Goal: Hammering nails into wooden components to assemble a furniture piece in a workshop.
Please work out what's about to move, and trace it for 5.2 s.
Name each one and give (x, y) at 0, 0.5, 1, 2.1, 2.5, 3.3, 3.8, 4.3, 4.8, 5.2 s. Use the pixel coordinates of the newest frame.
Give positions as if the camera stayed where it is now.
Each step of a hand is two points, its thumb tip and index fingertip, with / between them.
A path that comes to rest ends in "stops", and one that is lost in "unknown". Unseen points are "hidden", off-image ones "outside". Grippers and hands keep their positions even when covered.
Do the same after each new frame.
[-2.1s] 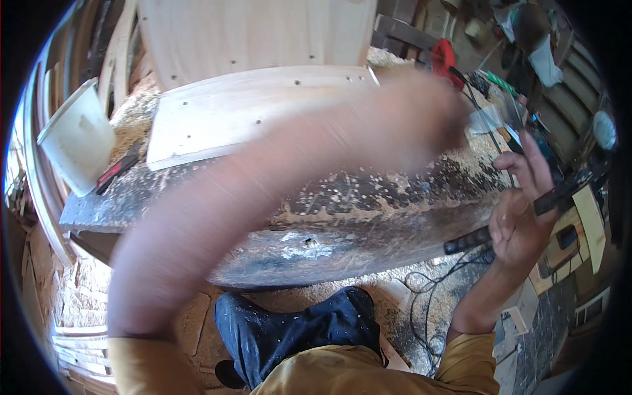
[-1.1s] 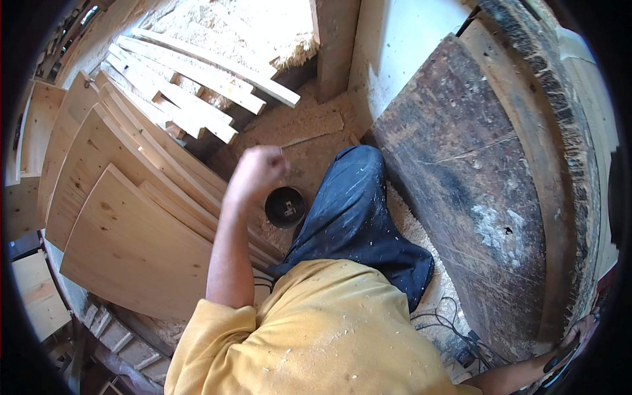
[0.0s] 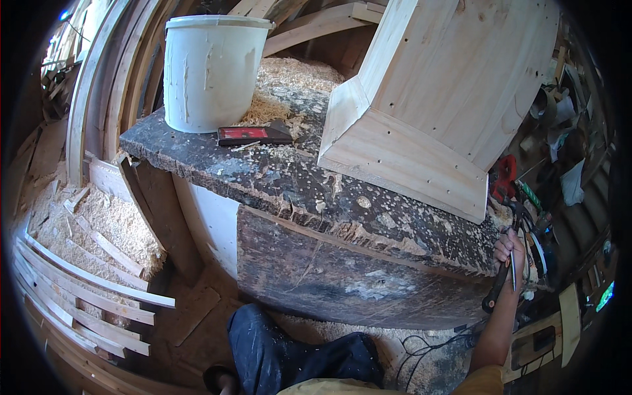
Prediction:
black claw hammer: (509, 252) (515, 255) (501, 255) (535, 277) (536, 209) (395, 10) (360, 46) (347, 43) (349, 44) (349, 50)
metal nail punch with flat round head: (512, 270) (515, 267) (505, 268) (558, 279) (555, 224) (426, 10) (384, 44) (368, 41) (370, 43) (372, 48)
small nail: hidden hidden hidden hidden (343, 130) (362, 131) stops
left hand: (237, 364)/(235, 363) (220, 369)/(219, 367) (207, 352)/(205, 351) (312, 255)/(312, 262) (341, 132)/(342, 137) (361, 131)/(358, 140) (364, 130)/(363, 135) stops
right hand: (513, 229)/(504, 228) (518, 231)/(513, 228) (503, 240)/(495, 234) (540, 293)/(533, 289) (559, 220)/(543, 215) (457, 7)/outside (414, 33)/(349, 38) (398, 30)/(334, 33) (400, 33)/(336, 33) (402, 36)/(341, 41)

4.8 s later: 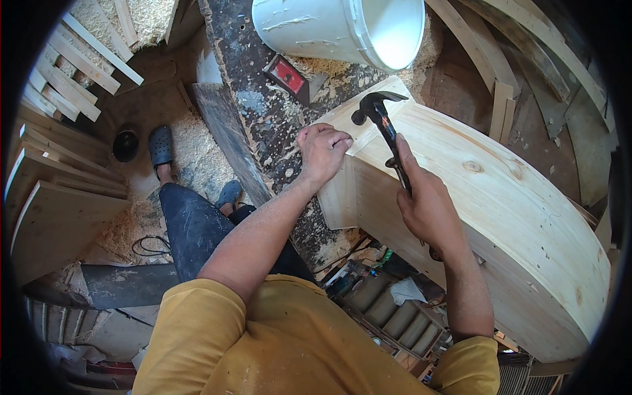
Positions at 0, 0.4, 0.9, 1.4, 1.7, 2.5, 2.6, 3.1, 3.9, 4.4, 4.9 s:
black claw hammer: (394, 148) (389, 147) (396, 141) (397, 201) (334, 240) (345, 235) (378, 231) (432, 145) (406, 113) (394, 112) (389, 122)
metal nail punch with flat round head: (394, 168) (390, 169) (396, 163) (389, 220) (332, 255) (384, 216) (395, 207) (436, 171) (416, 125) (409, 125) (406, 132)
white plastic glue bucket: (341, 30) (341, 30) (341, 30) (341, 30) (373, 6) outside outside stops
left hand: (348, 144)/(347, 143) (349, 144)/(346, 142) (350, 145)/(347, 144) (308, 74)/(269, 58) (356, 10)/outside outside outside (336, 146)/(331, 140) (343, 147)/(339, 148) stops
right hand: (407, 191)/(405, 135) (404, 192)/(399, 138) (407, 189)/(399, 138) (387, 239)/(400, 206) (328, 270)/(334, 245) (340, 258)/(342, 246) (372, 257)/(379, 238) (454, 184)/(456, 167) (434, 132)/(422, 122) (426, 132)/(416, 120) (425, 136)/(413, 125)

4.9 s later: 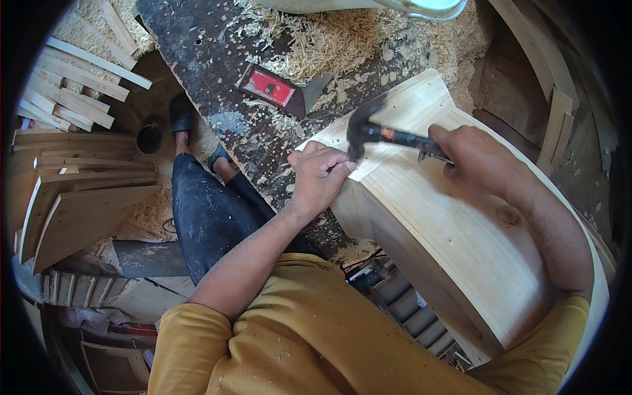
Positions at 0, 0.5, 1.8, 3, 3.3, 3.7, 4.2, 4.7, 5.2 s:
black claw hammer: (411, 140) (421, 114) (408, 143) (403, 166) (421, 159) (403, 179) (447, 156) (395, 190) (387, 203)
metal nail punch with flat round head: (432, 155) (437, 138) (424, 165) (272, 188) (271, 185) (272, 183) (270, 181) (272, 190) (270, 184)
left hand: (353, 167)/(349, 167) (353, 167)/(349, 166) (337, 191)/(334, 163) (331, 196)/(345, 156) (336, 185)/(345, 154) stops
right hand: (455, 164)/(442, 147) (455, 159)/(444, 143) (440, 182)/(441, 164) (414, 222)/(409, 167) (413, 227)/(412, 174) (416, 223)/(420, 172) (423, 219)/(430, 164) (405, 243)/(409, 198) (403, 243)/(401, 200)

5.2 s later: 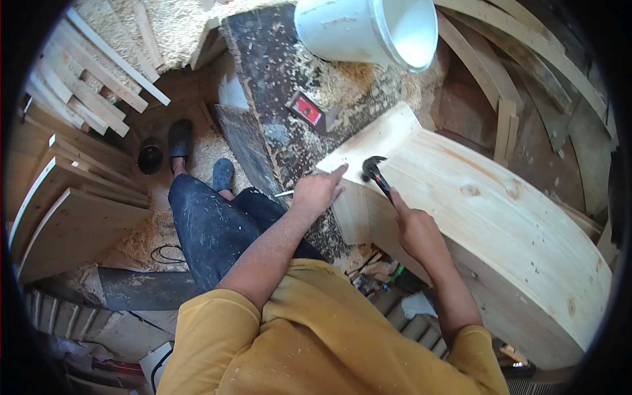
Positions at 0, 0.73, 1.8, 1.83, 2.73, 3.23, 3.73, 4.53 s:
black claw hammer: (387, 192) (470, 192) (466, 178) (457, 174) (513, 129) (425, 171) (364, 277) (336, 268)
metal nail punch with flat round head: (286, 194) (350, 145) (361, 149) (362, 149) (364, 149) (370, 157) (347, 175) (317, 265)
left hand: (342, 190)/(345, 166) (362, 147)/(363, 142) (364, 164)/(362, 163) (364, 164)/(362, 164) (367, 164)/(364, 165) (369, 169)/(364, 166) (343, 187)/(340, 171) (309, 274)/(313, 264)
right hand: (403, 218)/(397, 188) (461, 224)/(477, 194) (459, 210)/(474, 173) (453, 209)/(466, 170) (487, 174)/(506, 136) (446, 202)/(451, 167) (355, 295)/(365, 297) (325, 276)/(321, 268)

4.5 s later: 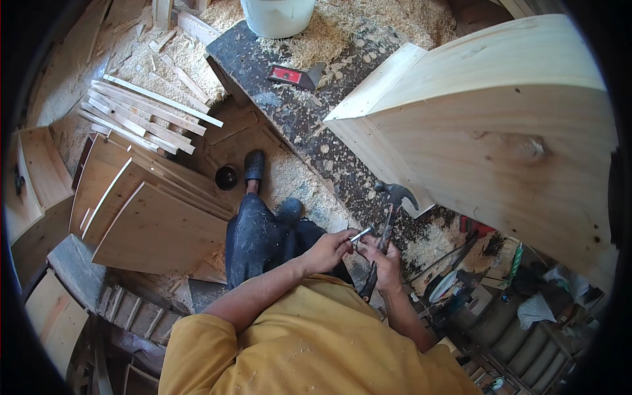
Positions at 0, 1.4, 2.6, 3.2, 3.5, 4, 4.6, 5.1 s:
black claw hammer: (385, 237) (362, 291) (335, 249) (333, 272) (339, 277) (340, 284) (346, 262) (352, 287)
white plastic glue bucket: (278, 15) (233, 52) (161, 101) (166, 102) stops
dark round nail can: (226, 178) (226, 178) (226, 178) (226, 178) (226, 178) (220, 181) (220, 121) (275, 24)
left hand: (351, 245)/(359, 236) (189, 63)/(185, 59) (160, 137)/(159, 137) (177, 176)/(176, 172) (207, 223)/(205, 221) (229, 194)/(229, 191) (213, 168)/(210, 168) (282, 30)/(284, 33)
right hand: (370, 247)/(368, 240) (348, 297)/(353, 295) (328, 273)/(336, 270) (329, 289)/(333, 285) (334, 293)/(337, 288) (337, 298)/(345, 287) (342, 282)/(344, 277) (338, 302)/(339, 302)

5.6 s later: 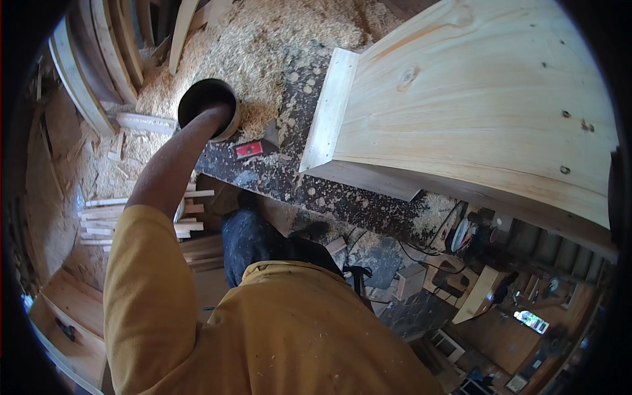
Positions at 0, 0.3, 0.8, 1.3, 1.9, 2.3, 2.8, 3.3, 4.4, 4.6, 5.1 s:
black claw hammer: (357, 284) (352, 282) (359, 287) (370, 278) (391, 223) (395, 157) (346, 138) (326, 153) (316, 142) (315, 149) (328, 145)
metal nail punch with flat round head: hidden hidden hidden hidden (390, 247) (404, 207) (358, 164) (344, 171) (332, 158) (335, 164) (344, 162)
small nail: hidden hidden hidden hidden hidden (313, 160) (323, 147) (325, 146) (328, 145) (328, 146) (323, 148)
left hand: (230, 100)/(232, 97) (237, 100)/(239, 96) (227, 108)/(228, 105) (236, 207)/(236, 208) (287, 274)/(287, 271) (310, 167)/(309, 165) (323, 151)/(325, 150) (324, 151)/(325, 148) (328, 150)/(328, 150) (328, 152)/(328, 152) (324, 153)/(325, 151)
right hand: (356, 307)/(357, 306) (351, 299)/(352, 298) (353, 298)/(355, 296) (363, 298)/(366, 295) (391, 256)/(393, 244) (401, 220)/(400, 195) (366, 170)/(349, 136) (351, 172)/(325, 136) (341, 162)/(318, 135) (340, 162)/(315, 136) (350, 159)/(320, 130)

